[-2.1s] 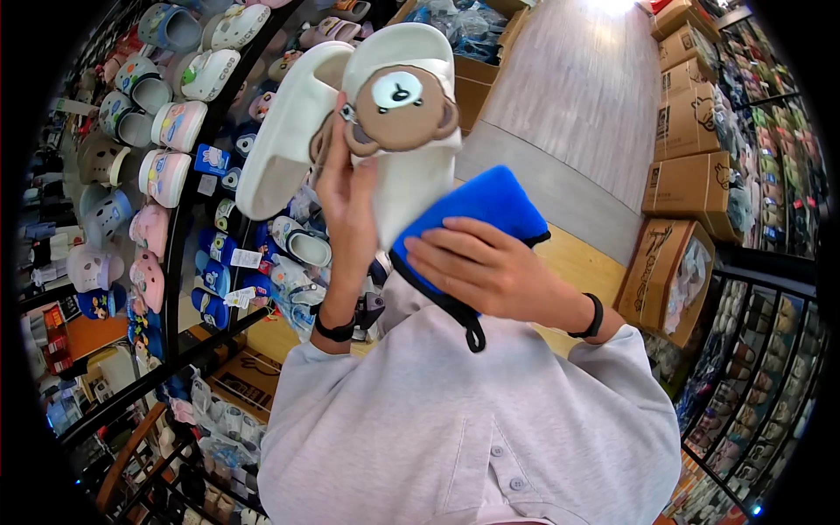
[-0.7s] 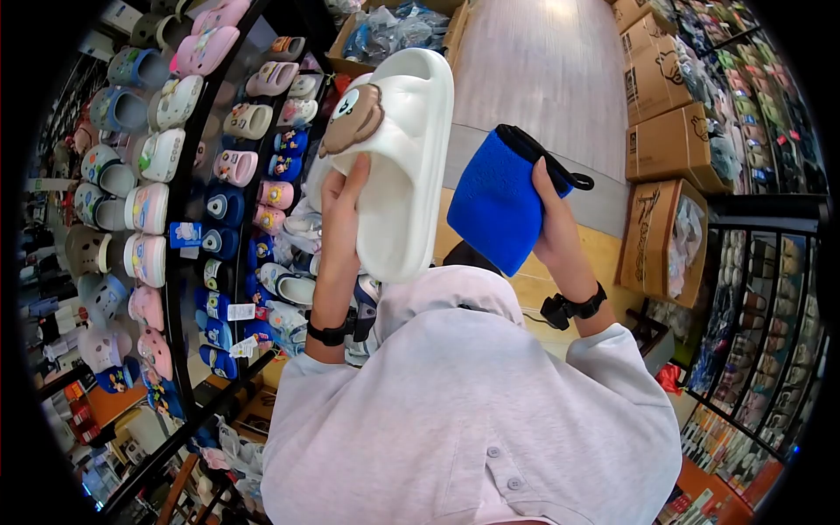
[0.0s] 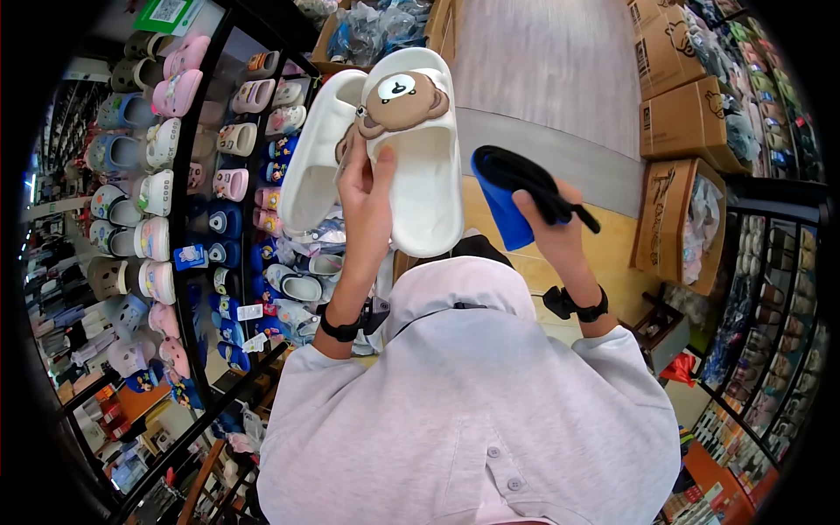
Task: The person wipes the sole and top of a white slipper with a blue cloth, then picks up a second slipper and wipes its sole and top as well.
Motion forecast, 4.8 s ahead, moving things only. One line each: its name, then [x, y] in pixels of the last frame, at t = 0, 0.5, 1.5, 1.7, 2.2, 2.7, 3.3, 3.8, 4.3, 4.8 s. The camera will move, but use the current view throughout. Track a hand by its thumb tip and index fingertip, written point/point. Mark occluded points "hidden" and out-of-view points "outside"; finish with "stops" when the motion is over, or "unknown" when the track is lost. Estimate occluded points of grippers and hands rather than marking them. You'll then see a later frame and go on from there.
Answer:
pair of white slippers with bear faces: [396, 151] [415, 150] [442, 143] [478, 142] [460, 140] [492, 154] [509, 172] [515, 195] [530, 219] [583, 234]
blue cloth with black trim: [516, 194] [504, 201] [534, 241] [566, 217] [548, 244] [584, 230] [594, 240] [639, 236] [663, 248] [691, 279]
left hand: [391, 145]/[377, 118] [408, 171]/[382, 113] [397, 158]/[381, 116] [451, 166]/[436, 116] [409, 142]/[420, 111] [426, 152]/[458, 124] [471, 179]/[475, 163] [498, 208]/[506, 174] [516, 225]/[525, 192] [576, 235]/[588, 209]
right hand: [507, 192]/[506, 165] [482, 214]/[465, 183] [511, 267]/[493, 252] [543, 230]/[535, 205] [530, 269]/[514, 251] [561, 241]/[568, 215] [564, 260]/[561, 250] [602, 246]/[614, 229] [634, 250]/[657, 231] [669, 279]/[686, 269]

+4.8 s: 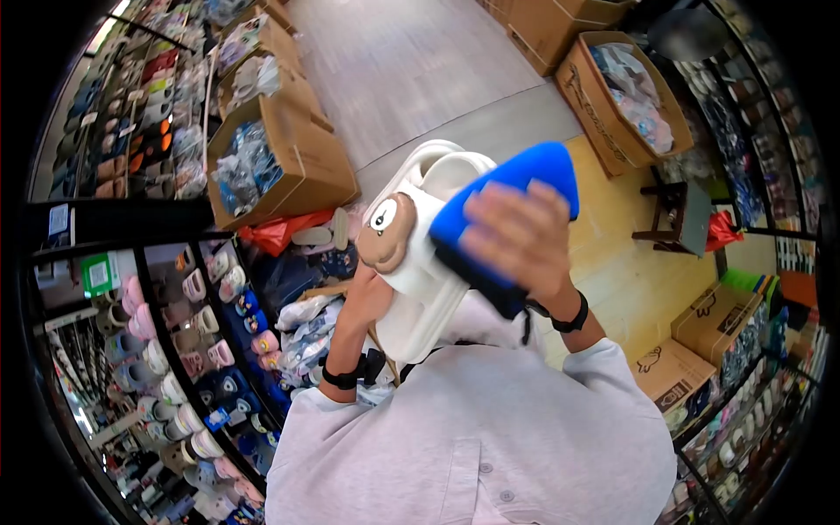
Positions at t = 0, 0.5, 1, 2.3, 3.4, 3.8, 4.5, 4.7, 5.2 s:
pair of white slippers with bear faces: [416, 247] [540, 153] [660, 144] [702, 75] [637, 8] outside outside outside outside
blue cloth with black trim: [503, 220] [609, 182] [680, 208] [748, 99] [691, 10] outside outside outside outside
left hand: [407, 255]/[404, 222] [525, 168]/[529, 147] [652, 131]/[653, 130] [692, 110]/[720, 87] [635, 5]/[629, 8] outside outside outside outside
right hand: [474, 244]/[459, 227] [595, 215]/[578, 195] [668, 230]/[664, 211] [738, 108]/[741, 83] [691, 20]/[684, 5] [681, 6]/outside outside outside outside

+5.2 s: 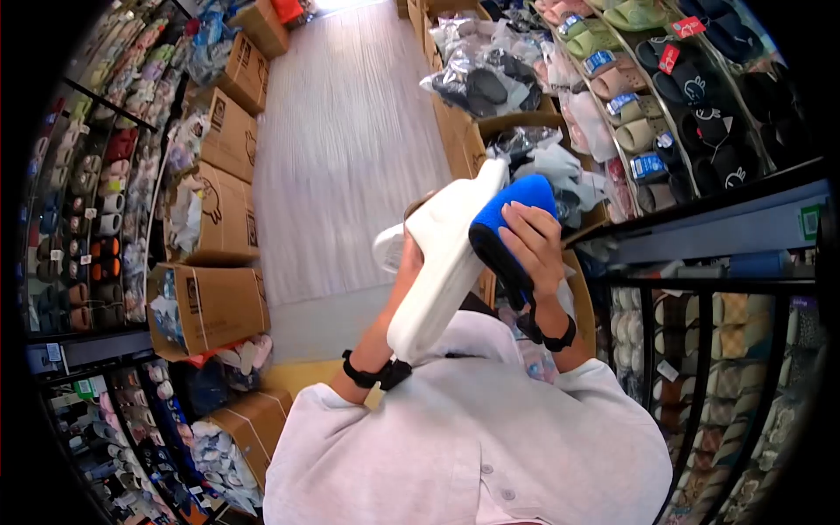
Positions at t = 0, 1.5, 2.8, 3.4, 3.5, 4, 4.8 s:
pair of white slippers with bear faces: [442, 252] [476, 172] [459, 198] [447, 195] [440, 194] [428, 196] [394, 188]
blue cloth with black trim: [509, 230] [524, 195] [454, 256] [447, 260] [452, 254] [479, 206] [461, 242]
left hand: [449, 247]/[434, 220] [443, 162]/[493, 163] [427, 190]/[450, 186] [428, 182]/[459, 174] [414, 182]/[448, 175] [407, 161]/[460, 168] [353, 164]/[405, 148]
right hand: [496, 238]/[498, 219] [505, 219]/[492, 191] [442, 292]/[418, 288] [433, 300]/[411, 293] [443, 296]/[422, 292] [469, 234]/[452, 218] [447, 274]/[429, 267]

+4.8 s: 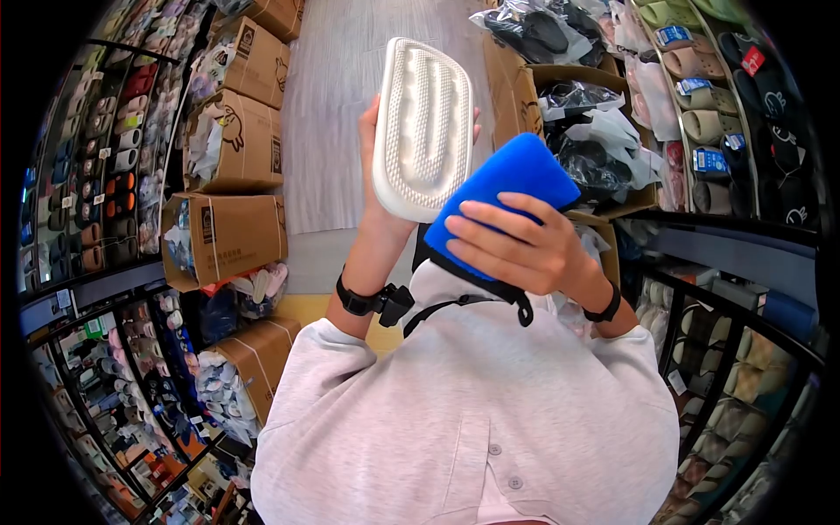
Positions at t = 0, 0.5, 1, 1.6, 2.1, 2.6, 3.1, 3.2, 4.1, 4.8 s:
pair of white slippers with bear faces: [424, 129] [405, 125] [418, 136] [407, 161] [410, 154] [401, 87] [347, 13] [337, 35] [209, 41] [180, 133]
blue cloth with black trim: [501, 213] [502, 203] [489, 181] [494, 158] [489, 108] [457, 21] outside outside [220, 53] [171, 115]
left hand: [373, 95]/[444, 81] [336, 117]/[428, 81] [318, 141]/[419, 112] [360, 146]/[427, 136] [364, 127]/[421, 119] [380, 56]/[417, 69] [331, 2]/outside [328, 13]/[360, 7] [185, 54]/[212, 36] [167, 159]/[178, 134]
right hand: [478, 249]/[455, 239] [483, 227]/[465, 209] [463, 220]/[439, 198] [466, 188]/[438, 159] [469, 130]/[448, 97] [444, 34]/[430, 3] [336, 18]/[318, 11] outside [229, 62]/[207, 80] [184, 110]/[167, 132]

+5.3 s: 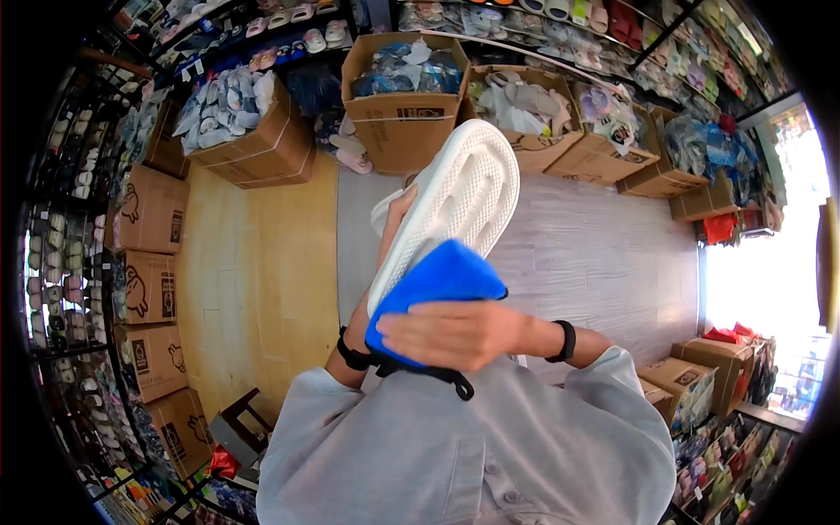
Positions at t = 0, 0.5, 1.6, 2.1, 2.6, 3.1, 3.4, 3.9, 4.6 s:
pair of white slippers with bear faces: [449, 217] [369, 127] [393, 27] [363, 9] [348, 8] [357, 9] [336, 3] outside outside
blue cloth with black trim: [436, 306] [396, 141] outside outside outside outside outside outside outside
left hand: [413, 203]/[455, 182] [350, 124]/[379, 119] [369, 15]/[395, 16] outside outside [345, 3]/[359, 3] outside outside outside
right hand: [430, 333]/[399, 327] [396, 170]/[366, 156] outside outside outside [348, 8]/[335, 3] outside outside outside

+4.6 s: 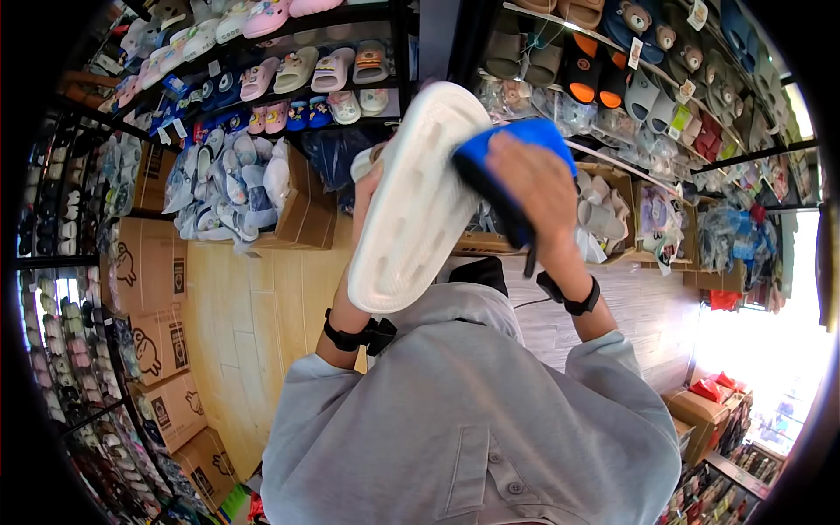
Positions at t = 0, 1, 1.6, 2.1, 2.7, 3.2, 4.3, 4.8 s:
pair of white slippers with bear faces: [415, 197] [409, 206] [407, 204] [400, 193] [392, 203] [392, 218] [405, 207] [427, 195]
blue cloth with black trim: [514, 175] [484, 197] [503, 180] [429, 281] [449, 246] [489, 194] [446, 237] [411, 273]
left hand: [399, 165]/[429, 149] [394, 160]/[442, 158] [374, 162]/[423, 153] [355, 164]/[404, 145] [350, 178]/[394, 154] [358, 183]/[405, 170] [410, 209]/[418, 178] [395, 186]/[420, 173]
right hand: [506, 187]/[492, 153] [467, 222]/[450, 191] [496, 192]/[478, 162] [425, 311]/[400, 302] [440, 269]/[419, 248] [471, 211]/[457, 176] [437, 263]/[404, 246] [404, 302]/[371, 296]

